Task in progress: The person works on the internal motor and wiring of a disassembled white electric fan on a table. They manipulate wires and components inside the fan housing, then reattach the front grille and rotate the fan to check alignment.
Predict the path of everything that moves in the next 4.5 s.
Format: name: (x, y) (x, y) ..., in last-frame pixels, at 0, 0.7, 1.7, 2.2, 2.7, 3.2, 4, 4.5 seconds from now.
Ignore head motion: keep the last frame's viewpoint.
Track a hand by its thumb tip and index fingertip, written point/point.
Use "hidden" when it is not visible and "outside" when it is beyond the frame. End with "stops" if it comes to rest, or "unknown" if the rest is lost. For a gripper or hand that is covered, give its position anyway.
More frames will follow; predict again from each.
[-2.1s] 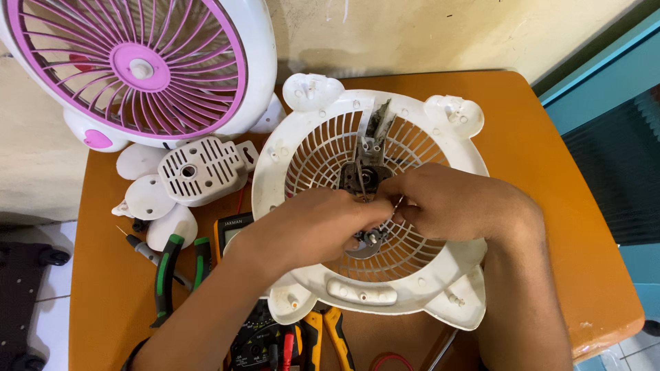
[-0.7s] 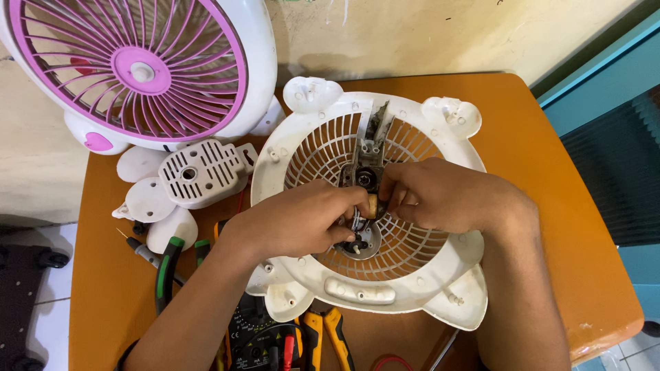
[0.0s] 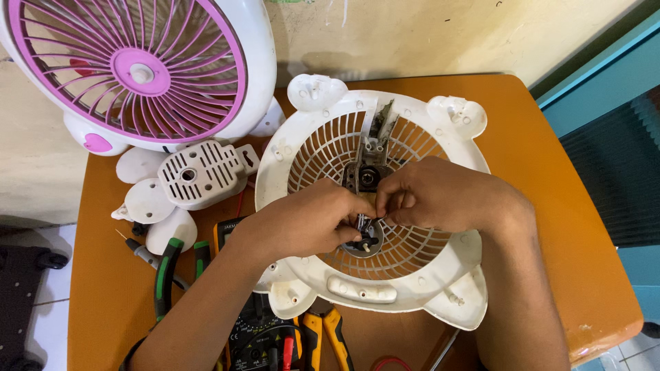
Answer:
small black switch with wires: (364, 239) (362, 236) (339, 223) (363, 228) (349, 210) (358, 228) (340, 215) (341, 223)
left hand: (357, 246)/(373, 224) (352, 228)/(364, 198) (335, 215)/(362, 178) (347, 228)/(374, 211) (357, 238)/(365, 214) (345, 238)/(365, 227) (346, 234)/(336, 194) (326, 225)/(327, 198)
right hand: (385, 221)/(379, 212) (387, 219)/(384, 208) (386, 220)/(384, 207) (388, 218)/(381, 207) (385, 216)/(381, 205) (387, 214)/(383, 206) (383, 215)/(388, 203) (389, 208)/(392, 200)

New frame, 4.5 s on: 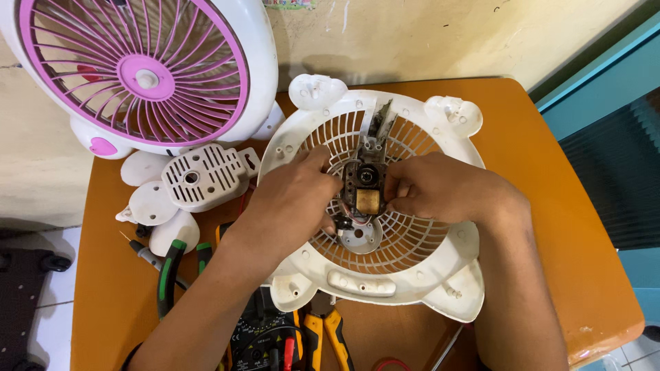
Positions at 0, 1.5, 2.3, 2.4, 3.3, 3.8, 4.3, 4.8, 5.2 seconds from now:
small black switch with wires: (341, 222) (350, 233) (354, 234) (355, 232) (362, 232) (361, 229) (359, 233) stops
left hand: (327, 224)/(328, 198) (332, 240)/(331, 218) (338, 240)/(328, 223) (339, 239)/(328, 223) (344, 230)/(365, 214) (344, 240)/(359, 213) (348, 248)/(352, 229) (349, 247)/(358, 222) (355, 245)/(358, 216)
right hand: (389, 207)/(392, 200) (407, 186)/(406, 171) (387, 208)/(393, 167) (388, 206)/(394, 166) (392, 205)/(395, 165) (393, 204)/(391, 162) (393, 203)/(394, 163) (391, 201)/(392, 161) (386, 201)/(387, 158)

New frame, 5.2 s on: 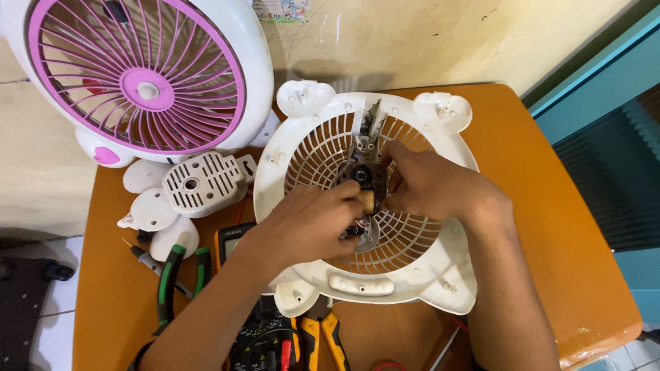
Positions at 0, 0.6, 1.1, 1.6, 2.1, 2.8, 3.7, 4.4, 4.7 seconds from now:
left hand: (352, 246)/(354, 217) (348, 228)/(346, 223) (341, 236)/(339, 237) (334, 240)/(334, 241) (330, 233)/(347, 233) (342, 223)/(358, 205) (342, 228)/(362, 208) (345, 241)/(364, 209) (346, 245)/(366, 216)
right hand: (380, 203)/(380, 161) (381, 205)/(387, 167) (380, 206)/(384, 165) (380, 206)/(384, 164) (378, 205)/(384, 163) (386, 201)/(384, 166) (394, 202)/(384, 163) (385, 204)/(387, 169) (381, 205)/(387, 170)

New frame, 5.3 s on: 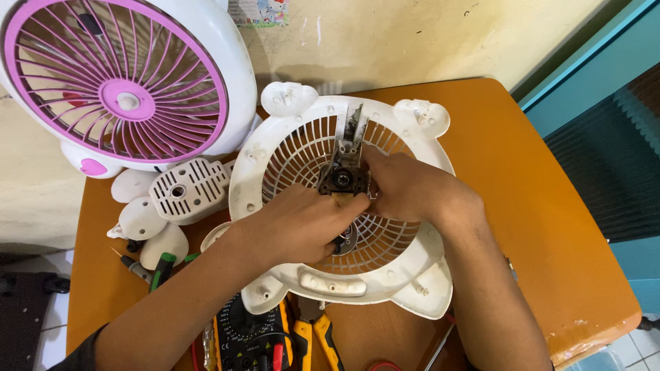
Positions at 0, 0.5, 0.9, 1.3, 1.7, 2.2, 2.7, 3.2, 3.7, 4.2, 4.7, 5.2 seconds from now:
white fan rear grille housing with motor: (342, 200) (344, 199) (342, 198) (340, 200) (340, 201) (355, 200) (363, 197) (363, 200) (362, 198) (366, 200) (373, 201) (376, 200)
small black switch with wires: (340, 242) (339, 241) (338, 240) (338, 240) (330, 236) (337, 236) (342, 235) (342, 237) (339, 237) (348, 236) (362, 232) (365, 231)
left hand: (323, 238)/(353, 209) (335, 229)/(352, 218) (334, 232)/(340, 231) (322, 253)/(343, 220) (312, 235)/(316, 216) (313, 237)/(322, 218) (325, 225)/(355, 215) (330, 236)/(339, 219) (330, 222)/(340, 177) (338, 222)/(348, 181) (348, 226)/(359, 206) (354, 228)/(358, 204)
right hand: (377, 203)/(371, 169) (369, 207)/(372, 171) (370, 205)/(368, 169) (370, 208)/(364, 165) (356, 211)/(352, 199) (349, 257)/(341, 224) (342, 254)/(350, 230) (346, 259)/(343, 222) (349, 255)/(344, 222) (356, 253)/(351, 225) (362, 251)/(364, 223) (359, 250)/(366, 229)

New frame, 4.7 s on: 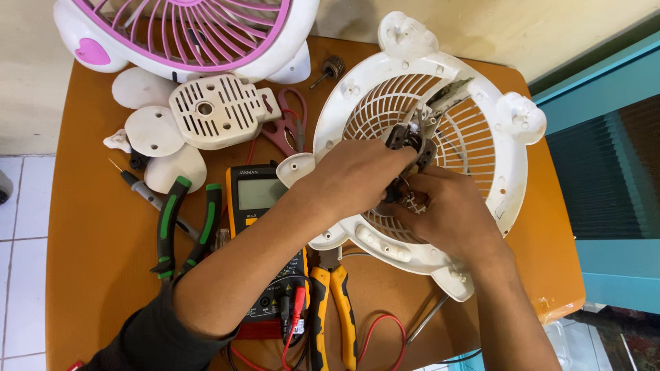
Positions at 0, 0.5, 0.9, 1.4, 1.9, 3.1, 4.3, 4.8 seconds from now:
white fan rear grille housing with motor: (416, 162) (417, 162) (418, 162) (419, 162) (422, 163) (416, 156) (422, 129) (417, 131)
small black switch with wires: (396, 191) (399, 191) (404, 189) (405, 190) (410, 190) (401, 195) (421, 173) (417, 175)
left hand: (382, 182)/(398, 164) (385, 186)/(396, 163) (381, 182)/(396, 167) (381, 181)/(390, 167) (384, 180)/(396, 164) (386, 195)/(395, 196) (388, 234)/(407, 159) (418, 181)/(417, 169)
right hand: (393, 210)/(400, 182) (390, 207)/(400, 188) (394, 197)/(400, 185) (396, 198)/(405, 191) (400, 194)/(408, 182) (564, 134)/(563, 134) (572, 162)/(493, 138) (515, 188)/(482, 150)

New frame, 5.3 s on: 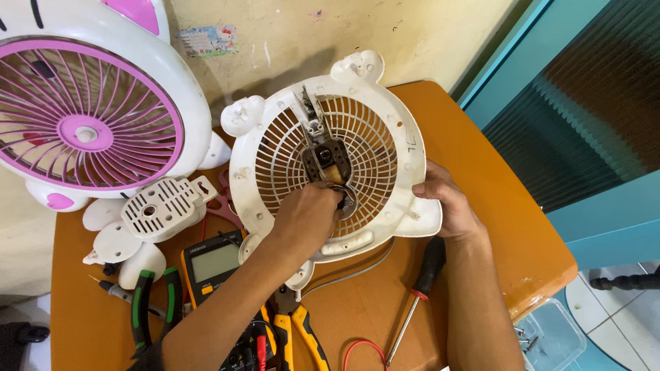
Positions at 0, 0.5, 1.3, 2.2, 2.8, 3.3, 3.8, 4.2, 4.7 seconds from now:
white fan rear grille housing with motor: (328, 167) (329, 163) (332, 159) (327, 164) (324, 148) (315, 123) (261, 135) (232, 142) (275, 160)
small metal rotor with shaft: (248, 144) (248, 144) (248, 144) (248, 144) (248, 144) (248, 144) (248, 144) (248, 144) (471, 136)
left hand: (338, 214)/(333, 208) (343, 209)/(336, 207) (345, 258)/(341, 203) (330, 252)/(330, 224) (332, 231)/(334, 199) (270, 196)/(304, 166) (199, 226)/(237, 171) (184, 229)/(197, 190) (212, 232)/(235, 213)
right hand: (423, 191)/(394, 159) (425, 186)/(392, 158) (442, 168)/(402, 140) (443, 156)/(396, 141) (494, 162)/(412, 121) (343, 208)/(378, 143) (306, 226)/(307, 175) (496, 116)/(502, 105) (467, 141)/(473, 123)

